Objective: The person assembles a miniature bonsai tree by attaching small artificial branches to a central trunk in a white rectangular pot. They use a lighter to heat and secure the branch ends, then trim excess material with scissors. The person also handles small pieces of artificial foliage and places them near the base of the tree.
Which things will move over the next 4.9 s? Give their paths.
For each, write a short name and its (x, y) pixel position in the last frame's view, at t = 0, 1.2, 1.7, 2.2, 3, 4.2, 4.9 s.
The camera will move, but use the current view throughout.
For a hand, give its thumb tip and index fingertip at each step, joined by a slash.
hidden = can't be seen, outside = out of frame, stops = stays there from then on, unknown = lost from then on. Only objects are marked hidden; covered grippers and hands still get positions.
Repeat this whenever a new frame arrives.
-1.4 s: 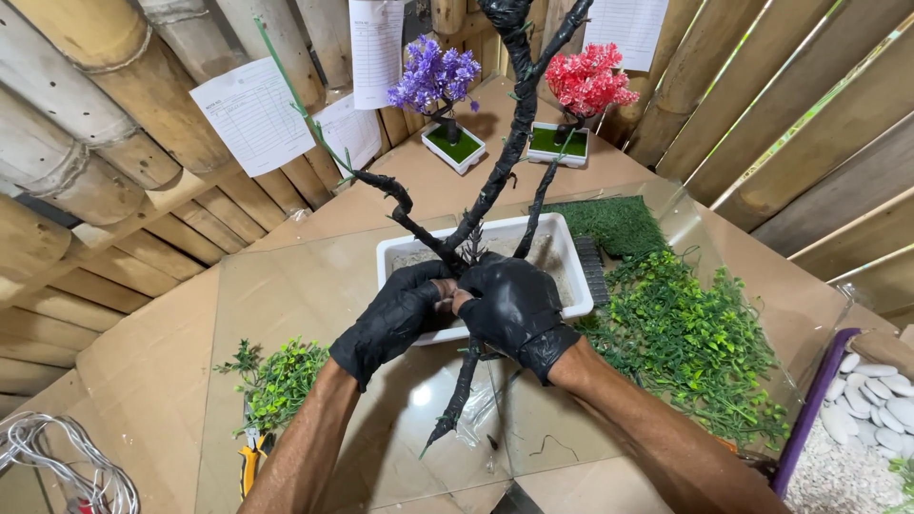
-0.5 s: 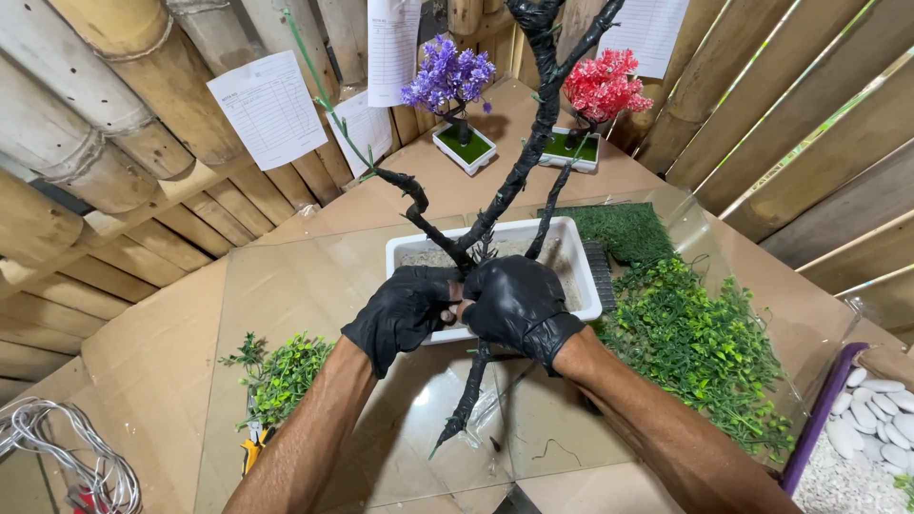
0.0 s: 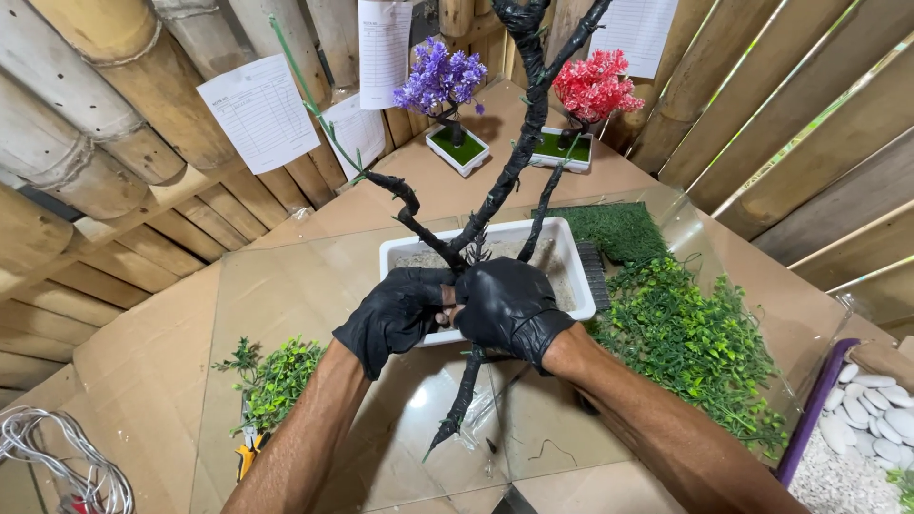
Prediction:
left hand: (470, 296)/(470, 281) (467, 291)/(469, 285) (467, 295)/(468, 293) (480, 291)/(477, 282) (486, 288)/(482, 279) (472, 309)/(450, 266) (485, 299)/(447, 257)
right hand: (465, 318)/(471, 307) (458, 325)/(483, 306) (461, 322)/(473, 317) (485, 305)/(489, 307) (484, 309)/(485, 310) (492, 297)/(500, 294) (545, 307)/(553, 293)

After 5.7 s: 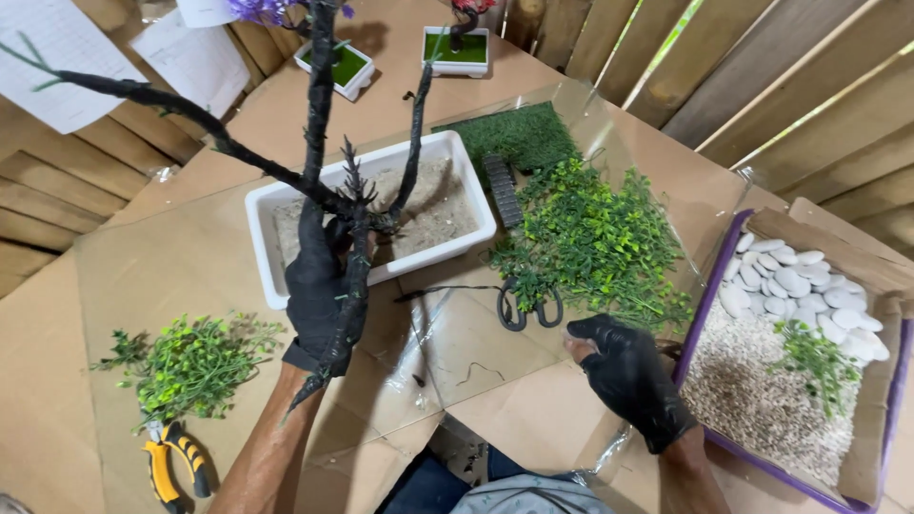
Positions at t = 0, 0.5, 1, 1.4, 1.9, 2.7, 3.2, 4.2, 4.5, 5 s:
orange lighter: (621, 339) (621, 339) (603, 341) (545, 309) (434, 232) (413, 219) (418, 213) (395, 224) (393, 227) (399, 230)
right hand: (572, 339)/(567, 323) (684, 385)/(667, 346) (603, 355)/(608, 323) (528, 312)/(540, 293) (426, 235)/(434, 217) (412, 213)/(428, 204) (415, 219)/(422, 193) (394, 224)/(431, 217) (398, 220)/(431, 215) (392, 233)/(431, 226)

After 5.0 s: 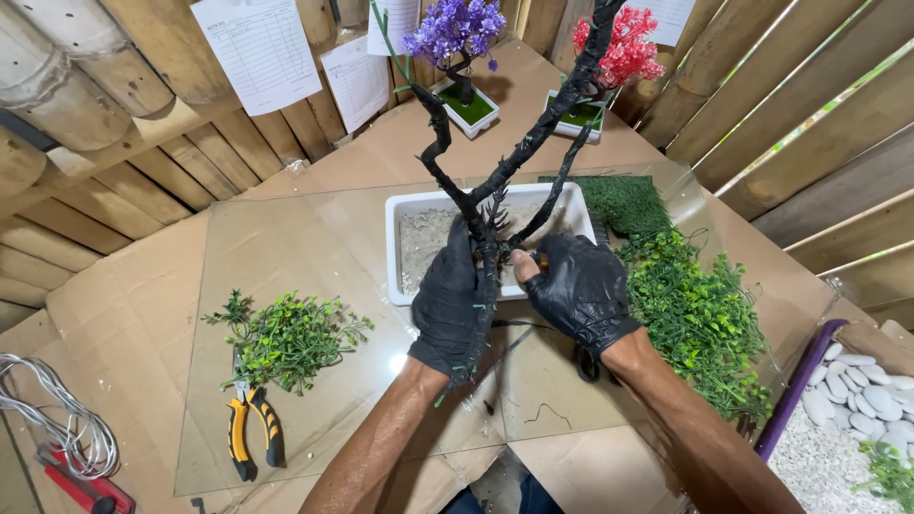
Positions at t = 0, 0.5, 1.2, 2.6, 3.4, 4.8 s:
orange lighter: (531, 260) (529, 255) (527, 260) (532, 266) (539, 263) (549, 252)
left hand: (496, 267)/(466, 217) (494, 266)/(464, 218) (489, 267)/(462, 218) (499, 248)/(454, 221) (490, 252)/(455, 222) (486, 256)/(457, 214)
right hand: (513, 261)/(541, 263) (518, 254)/(540, 255) (521, 263)/(538, 250) (527, 288)/(507, 251) (527, 273)/(515, 247) (534, 268)/(523, 235)

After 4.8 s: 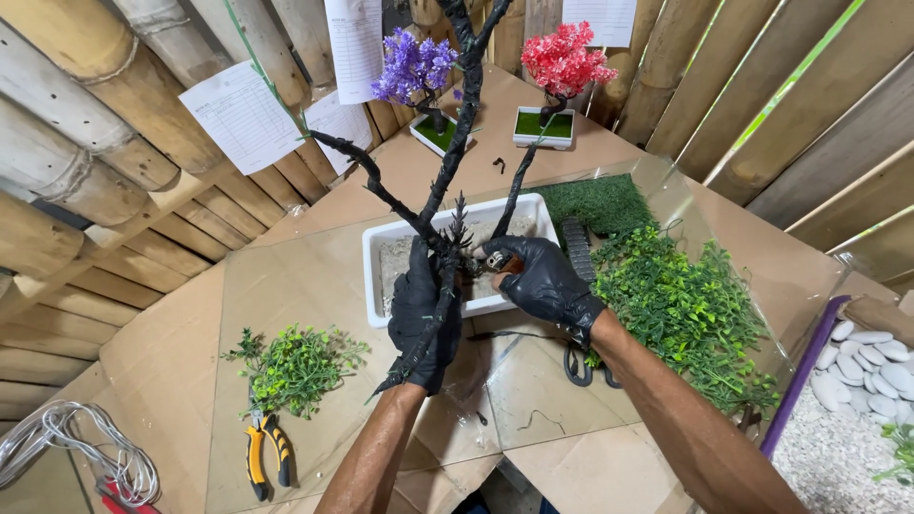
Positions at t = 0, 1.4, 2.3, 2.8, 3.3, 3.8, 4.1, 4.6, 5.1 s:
orange lighter: (507, 263) (515, 247) (542, 242) (590, 361) (531, 383) (532, 378) stops
thin black plastic strip: (513, 334) (513, 334) (513, 334) (513, 334) (513, 334) (513, 334) (513, 334) (511, 333) (485, 370)
left hand: (450, 273)/(420, 238) (453, 268)/(426, 231) (428, 277)/(402, 233) (408, 296)/(387, 249) (410, 380)/(402, 355) (442, 387)/(429, 363) (439, 388)/(427, 365) (436, 388)/(431, 368) (444, 400)/(407, 370)
right hand: (493, 279)/(482, 249) (495, 264)/(496, 249) (508, 264)/(518, 234) (570, 371)/(563, 361) (522, 397)/(524, 371) (515, 385)/(526, 355) (523, 343)/(525, 324) (543, 343)/(536, 333) (522, 375)/(521, 365)

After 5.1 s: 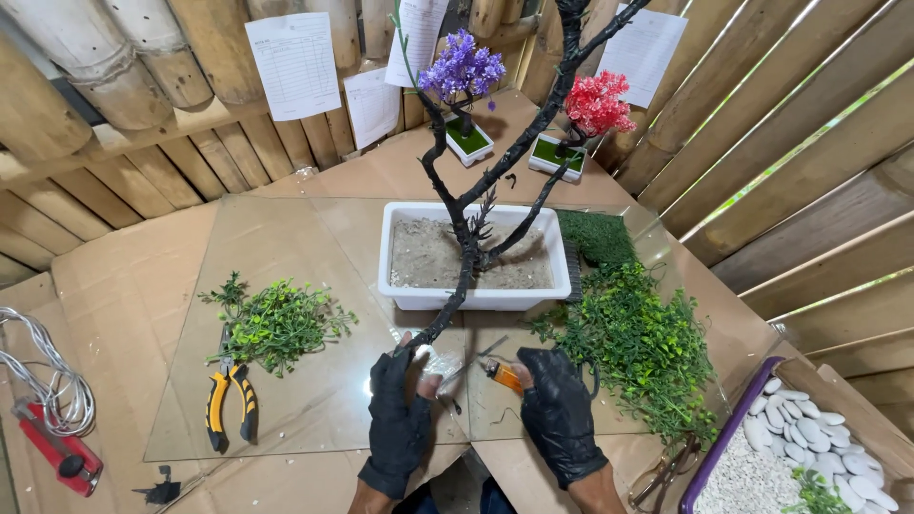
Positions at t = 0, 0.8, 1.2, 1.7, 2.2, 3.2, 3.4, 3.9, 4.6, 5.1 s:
thin black plastic strip: (483, 358) (516, 399) (526, 401) (536, 390) (553, 391) (510, 429) (520, 424) (544, 411) (527, 425) (565, 313)
left hand: (436, 381)/(409, 344) (483, 421)/(483, 423) (483, 421)/(479, 446) (470, 414)/(471, 425) (470, 410)/(469, 431) (491, 430)/(489, 440) (494, 426)/(487, 448) (470, 425)/(460, 440) (504, 433)/(504, 437) (467, 413)/(467, 424)
right hand: (522, 366)/(518, 359) (549, 374)/(547, 368) (570, 373)/(568, 361) (593, 376)/(591, 365) (623, 377)/(624, 365) (514, 428)/(511, 419) (528, 415)/(525, 416) (598, 403)/(594, 403) (520, 439)/(516, 436) (603, 362)/(583, 360)

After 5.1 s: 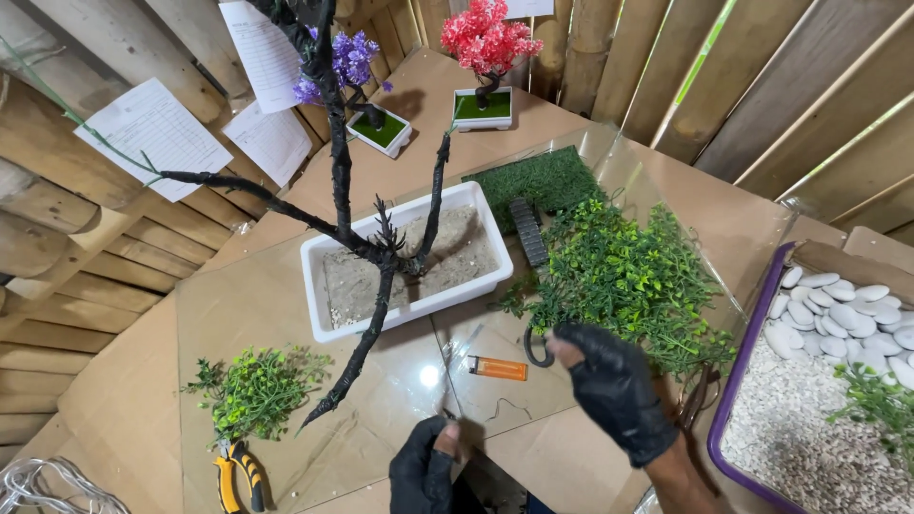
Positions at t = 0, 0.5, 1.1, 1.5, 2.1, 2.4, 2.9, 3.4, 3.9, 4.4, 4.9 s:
thin black plastic strip: (498, 302) (502, 181) (508, 230) (514, 185) (516, 180) (645, 130) (652, 179) (601, 191) stops
left hand: (453, 427)/(459, 434) (419, 420)/(422, 415) (429, 423)/(423, 409) (423, 421)/(421, 412) (428, 422)/(421, 411) (422, 422)/(426, 420) (429, 423)/(424, 411) (436, 421)/(421, 395) (515, 440)/(545, 453) (466, 427)/(478, 431) (417, 407)/(431, 406)
right hand: (557, 344)/(543, 343) (520, 211)/(513, 181) (534, 221)/(512, 190) (527, 182)/(522, 164) (570, 144)/(559, 141) (733, 96)/(732, 89) (710, 227)/(696, 173) (637, 295)/(613, 250) (537, 484)/(528, 436) (568, 326)/(561, 289) (546, 193)/(581, 186)

